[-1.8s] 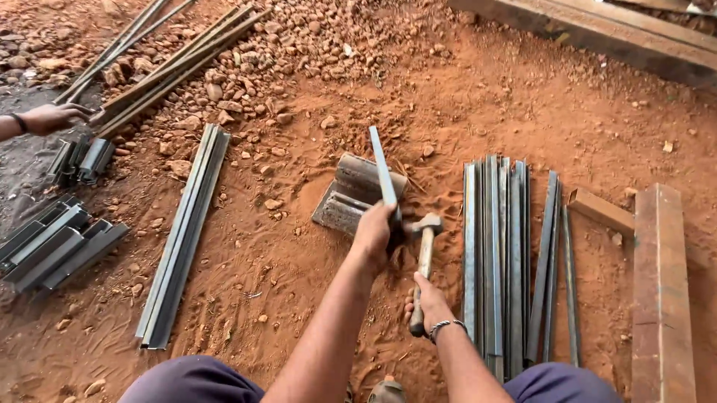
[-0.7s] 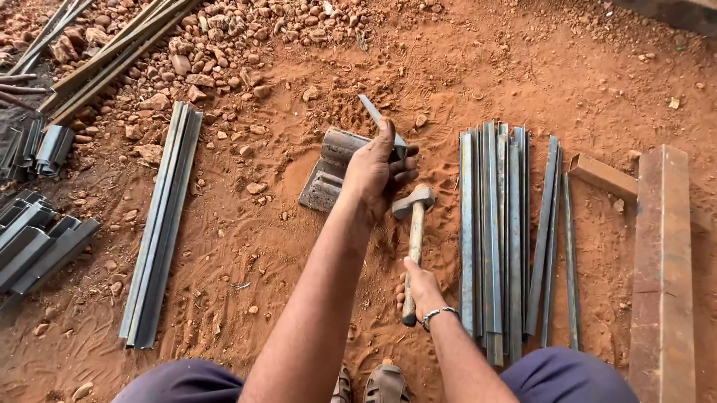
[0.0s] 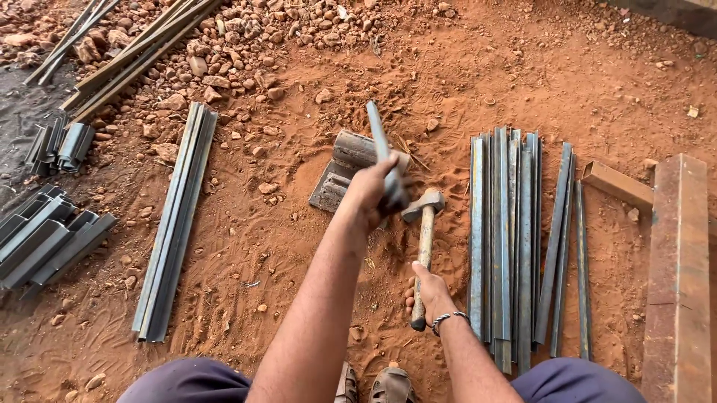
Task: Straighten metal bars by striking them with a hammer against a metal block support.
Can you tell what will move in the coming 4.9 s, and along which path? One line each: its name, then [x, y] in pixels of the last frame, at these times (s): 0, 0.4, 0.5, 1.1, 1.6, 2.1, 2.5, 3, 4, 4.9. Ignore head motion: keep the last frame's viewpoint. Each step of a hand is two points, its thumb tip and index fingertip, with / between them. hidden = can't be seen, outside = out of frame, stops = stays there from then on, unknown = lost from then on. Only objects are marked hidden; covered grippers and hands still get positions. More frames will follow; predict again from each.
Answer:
wooden-handled hammer: [426, 244] [419, 234] [423, 202] [404, 156] [400, 164] [431, 236] [431, 244] [430, 244] [426, 249] [413, 253]
steel angle bar: [382, 151] [360, 180] [360, 183] [349, 196] [349, 213] [380, 159] [399, 151] [401, 147] [402, 150] [373, 206]
left hand: [391, 157]/[398, 175] [350, 243]/[346, 263] [347, 245]/[343, 271] [331, 259]/[326, 290] [333, 270]/[332, 304] [392, 179]/[403, 183] [403, 143]/[416, 163] [397, 133]/[414, 157] [387, 152]/[413, 151] [395, 245]/[390, 246]
right hand: [412, 266]/[411, 282] [400, 272]/[408, 276] [402, 251]/[409, 257] [408, 195]/[403, 217] [408, 204]/[406, 226] [418, 251]/[415, 268] [418, 257]/[413, 273] [417, 261]/[411, 276] [413, 264]/[409, 280] [407, 244]/[405, 255]

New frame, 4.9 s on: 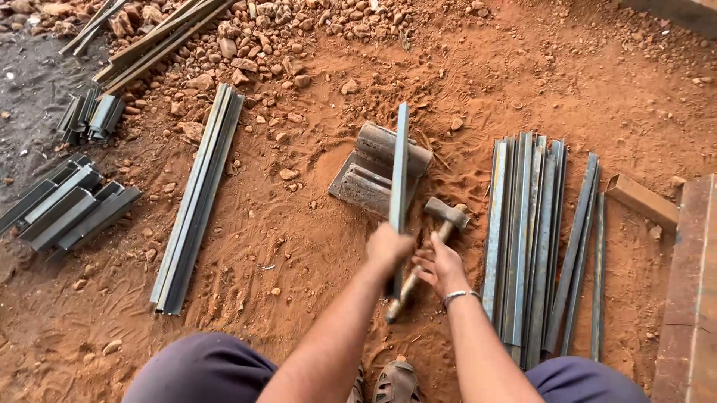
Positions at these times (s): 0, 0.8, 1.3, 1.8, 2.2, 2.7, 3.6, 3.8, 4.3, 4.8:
wooden-handled hammer: [431, 249] [431, 249] [431, 249] [431, 249] [431, 249] [431, 249] [431, 249] [431, 249] [449, 249] [453, 248]
steel angle bar: [399, 196] [544, 250] stops
steel angle bar: [197, 197] [197, 187] [203, 175] [204, 178] [202, 173] [251, 167] [394, 189] [388, 176] [438, 121] [430, 117]
left hand: [420, 237]/[414, 238] [200, 238]/[178, 240] [184, 238]/[179, 245] [179, 242]/[176, 247] [174, 244]/[168, 248] [260, 216]/[258, 230] [364, 252]/[373, 265] [362, 231]/[369, 236] [436, 140]/[463, 138] [435, 132]/[466, 131]
right hand: [431, 237]/[428, 247] [441, 245]/[453, 239] [424, 249]/[435, 245] [422, 249]/[431, 245] [425, 249]/[432, 245] [406, 246]/[412, 241] [366, 292]/[365, 295] [378, 286]/[383, 283] [411, 283]/[426, 263] [428, 267]/[443, 258]

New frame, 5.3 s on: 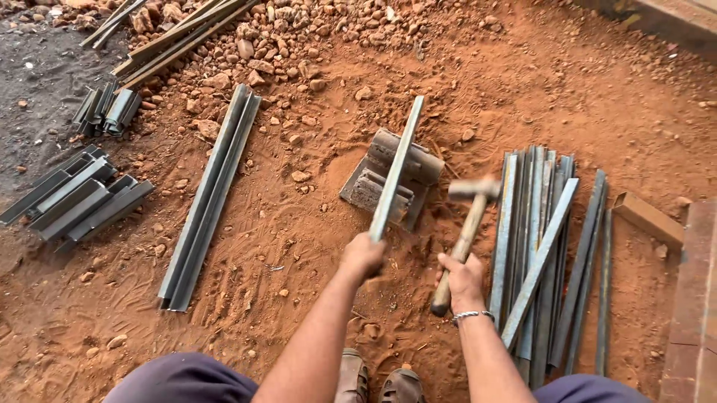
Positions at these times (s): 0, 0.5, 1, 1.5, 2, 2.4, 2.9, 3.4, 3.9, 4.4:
wooden-handled hammer: [465, 237] [489, 92] [454, 94] [440, 96] [460, 212] [465, 248] [460, 249] [460, 251] [497, 83] [443, 87]
steel angle bar: [394, 176] [408, 137] [399, 161] [386, 192] [392, 181] [438, 137] [434, 131] [396, 182] [377, 197] [364, 206]
left hand: [388, 240]/[385, 244] [389, 198]/[377, 205] [377, 231]/[368, 236] [361, 272]/[351, 275] [381, 236]/[380, 244] [436, 148]/[466, 149] [430, 143]/[460, 141] [399, 221]/[400, 229] [348, 255]/[341, 287] [330, 272]/[318, 299]
right hand: [441, 253]/[447, 254] [457, 171]/[454, 183] [444, 171]/[442, 187] [444, 171]/[438, 189] [458, 234]/[448, 254] [453, 261]/[451, 277] [451, 263]/[447, 279] [447, 272]/[446, 282] [455, 173]/[457, 177] [436, 161]/[439, 174]

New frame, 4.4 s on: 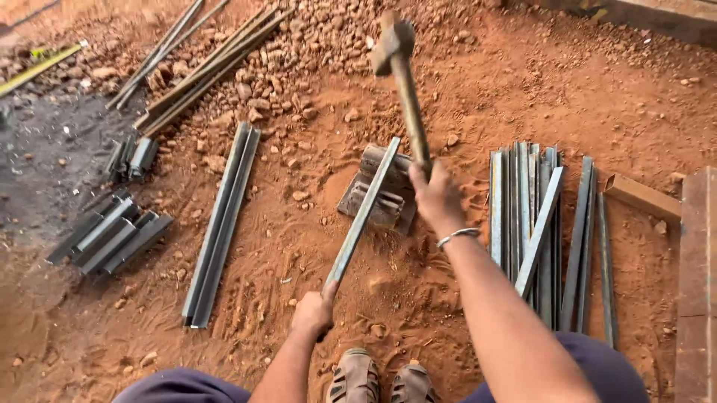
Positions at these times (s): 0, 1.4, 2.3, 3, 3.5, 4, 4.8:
wooden-handled hammer: [410, 106] [457, 246] [458, 251] [482, 106] [441, 121] [448, 210] [466, 260]
steel angle bar: [361, 218] [411, 149] [414, 171] [400, 167] [401, 174] [397, 188] [431, 149]
left hand: [335, 279]/[327, 307] [409, 160]/[434, 159] [413, 191]/[431, 194] [384, 212]/[387, 237] [386, 222]/[388, 245] [374, 243]/[386, 267] [429, 164]/[449, 160]
right hand: [412, 169]/[418, 180] [446, 266]/[444, 279] [447, 270]/[447, 282] [459, 188]/[455, 194] [435, 195]/[434, 206] [448, 243]/[440, 263] [453, 278]/[451, 291]

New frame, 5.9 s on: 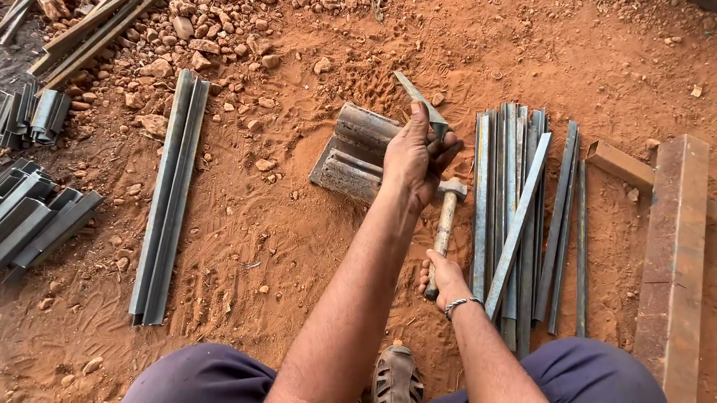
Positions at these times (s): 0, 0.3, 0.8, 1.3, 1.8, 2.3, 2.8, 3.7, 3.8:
wooden-handled hammer: [444, 229] [444, 232] [445, 186] [425, 101] [443, 75] [431, 80] [429, 192] [432, 218] [432, 218]
steel angle bar: [420, 102] [418, 111] [364, 139] [374, 120] [369, 136] [351, 154] [367, 143] [385, 85] [384, 84]
left hand: [414, 105]/[435, 123] [424, 119]/[432, 135] [346, 196]/[329, 215] [356, 181]/[347, 191] [345, 212]/[343, 217] [328, 239]/[322, 242] [372, 191]/[375, 197] [380, 80]/[402, 104] [380, 81]/[401, 106]
right hand: [429, 251]/[426, 264] [429, 253]/[427, 265] [426, 231]/[433, 237] [410, 182]/[415, 187] [419, 160]/[420, 167] [413, 155]/[414, 175] [420, 224]/[416, 243] [422, 242]/[421, 259] [421, 244]/[421, 259]

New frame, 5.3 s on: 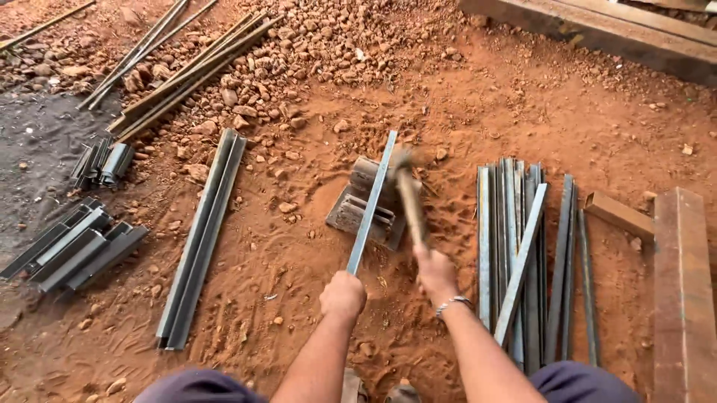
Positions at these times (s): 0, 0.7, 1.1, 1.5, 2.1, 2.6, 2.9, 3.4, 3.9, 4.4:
wooden-handled hammer: [412, 210] [444, 270] [441, 272] [440, 272] [440, 272] [460, 152] [398, 200] [403, 190] [445, 261] [448, 268]
steel angle bar: [371, 207] [405, 171] [409, 171] [406, 169] [400, 178] [368, 206] [364, 210] [354, 230] [392, 189] [412, 165]
left hand: [354, 282]/[347, 283] [402, 165]/[419, 187] [406, 166]/[422, 186] [399, 163]/[418, 184] [399, 176]/[417, 188] [355, 257]/[342, 276] [348, 263]/[338, 282] [336, 295]/[326, 309] [392, 195]/[400, 203] [404, 155]/[423, 173]
right hand: [421, 241]/[419, 261] [435, 289]/[431, 305] [433, 291]/[429, 308] [432, 293]/[427, 307] [427, 294]/[428, 308] [438, 225]/[437, 232] [409, 233]/[411, 247] [416, 231]/[416, 242] [441, 278]/[433, 295] [446, 284]/[431, 299]

